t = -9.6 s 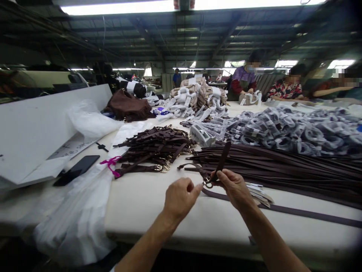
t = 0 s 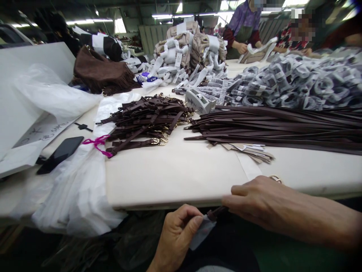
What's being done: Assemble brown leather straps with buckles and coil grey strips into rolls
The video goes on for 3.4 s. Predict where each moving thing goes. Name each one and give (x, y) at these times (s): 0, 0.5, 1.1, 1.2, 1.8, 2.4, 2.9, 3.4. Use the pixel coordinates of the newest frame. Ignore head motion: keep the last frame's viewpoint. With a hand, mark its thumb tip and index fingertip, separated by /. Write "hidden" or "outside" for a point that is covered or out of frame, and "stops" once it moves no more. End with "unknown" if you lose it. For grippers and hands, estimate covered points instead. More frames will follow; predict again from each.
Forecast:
brown leather strap with gold buckle: (219, 211) (217, 220) (219, 218) (218, 219) (215, 209) (198, 224) stops
translucent plastic sleeve: (202, 230) (209, 224) (204, 224) (206, 225) (193, 220) (192, 226) (188, 228) (189, 231)
left hand: (200, 218)/(203, 224) (203, 227)/(211, 224) (203, 214)/(201, 223) (206, 215)/(205, 223) (196, 225)/(193, 227) (207, 232)/(203, 230) (205, 245)/(200, 222) (198, 236)/(193, 234)
right hand: (241, 207)/(238, 214) (226, 220)/(232, 230) (229, 220)/(225, 217) (226, 219)/(224, 219) (223, 209)/(229, 211) (207, 231)/(210, 231) (204, 236)/(205, 232) (205, 230)/(205, 222)

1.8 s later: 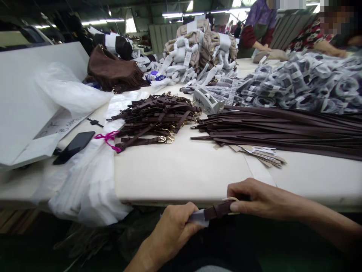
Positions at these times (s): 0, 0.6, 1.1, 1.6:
brown leather strap with gold buckle: (221, 209) (203, 223) stops
translucent plastic sleeve: (198, 218) (197, 225) (193, 227) (194, 230)
left hand: (201, 223)/(197, 226) (212, 232)/(208, 230) (210, 244)/(205, 221) (203, 234)/(198, 233)
right hand: (230, 210)/(235, 213) (213, 231)/(216, 231) (209, 236)/(210, 232) (210, 229)/(211, 222)

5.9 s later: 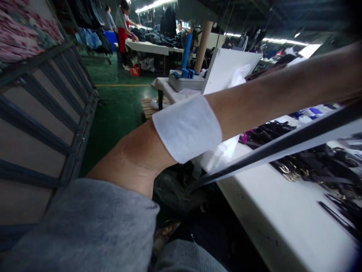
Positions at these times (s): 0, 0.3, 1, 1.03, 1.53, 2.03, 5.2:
brown leather strap with gold buckle: hidden (322, 144) outside outside outside outside outside
translucent plastic sleeve: hidden (321, 147) outside outside outside outside outside

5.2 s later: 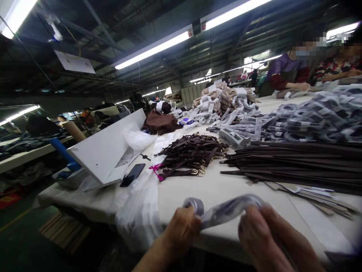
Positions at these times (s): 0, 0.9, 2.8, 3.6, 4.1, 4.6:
brown leather strap with gold buckle: (212, 214) (181, 217) (225, 198) (217, 202) (213, 198) (218, 201)
translucent plastic sleeve: (212, 214) (181, 217) (225, 198) (217, 202) (213, 198) (218, 201)
left hand: (201, 215)/(199, 227) (169, 191)/(183, 199) (250, 218)/(249, 209) (224, 220)/(223, 211) (220, 212)/(222, 206) (223, 212)/(222, 205)
right hand: (236, 194)/(227, 213) (189, 260)/outside (246, 217)/(238, 214) (231, 211)/(222, 206) (228, 207)/(228, 207) (239, 205)/(230, 193)

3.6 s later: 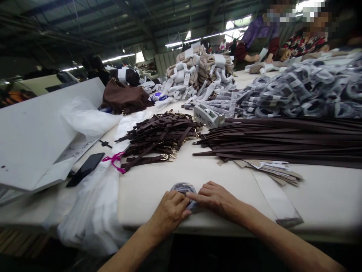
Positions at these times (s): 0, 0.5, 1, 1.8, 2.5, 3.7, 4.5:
brown leather strap with gold buckle: (184, 193) (180, 188) (186, 191) (184, 196) (171, 188) (184, 201) (180, 198)
translucent plastic sleeve: (184, 193) (180, 188) (186, 191) (184, 196) (171, 188) (184, 201) (180, 198)
beige paper strip: hidden hidden hidden (231, 181) (217, 183) hidden hidden
left hand: (190, 212)/(190, 201) (187, 204)/(189, 197) (190, 203)/(190, 195) (187, 209)/(189, 201) (170, 195)/(173, 188) (182, 212)/(185, 206) (185, 213)/(190, 203)
right hand: (198, 201)/(189, 197) (195, 197)/(195, 197) (206, 194)/(198, 182) (236, 186)/(235, 177) (218, 185)/(220, 189) (202, 220)/(189, 216) (195, 214)/(189, 215)

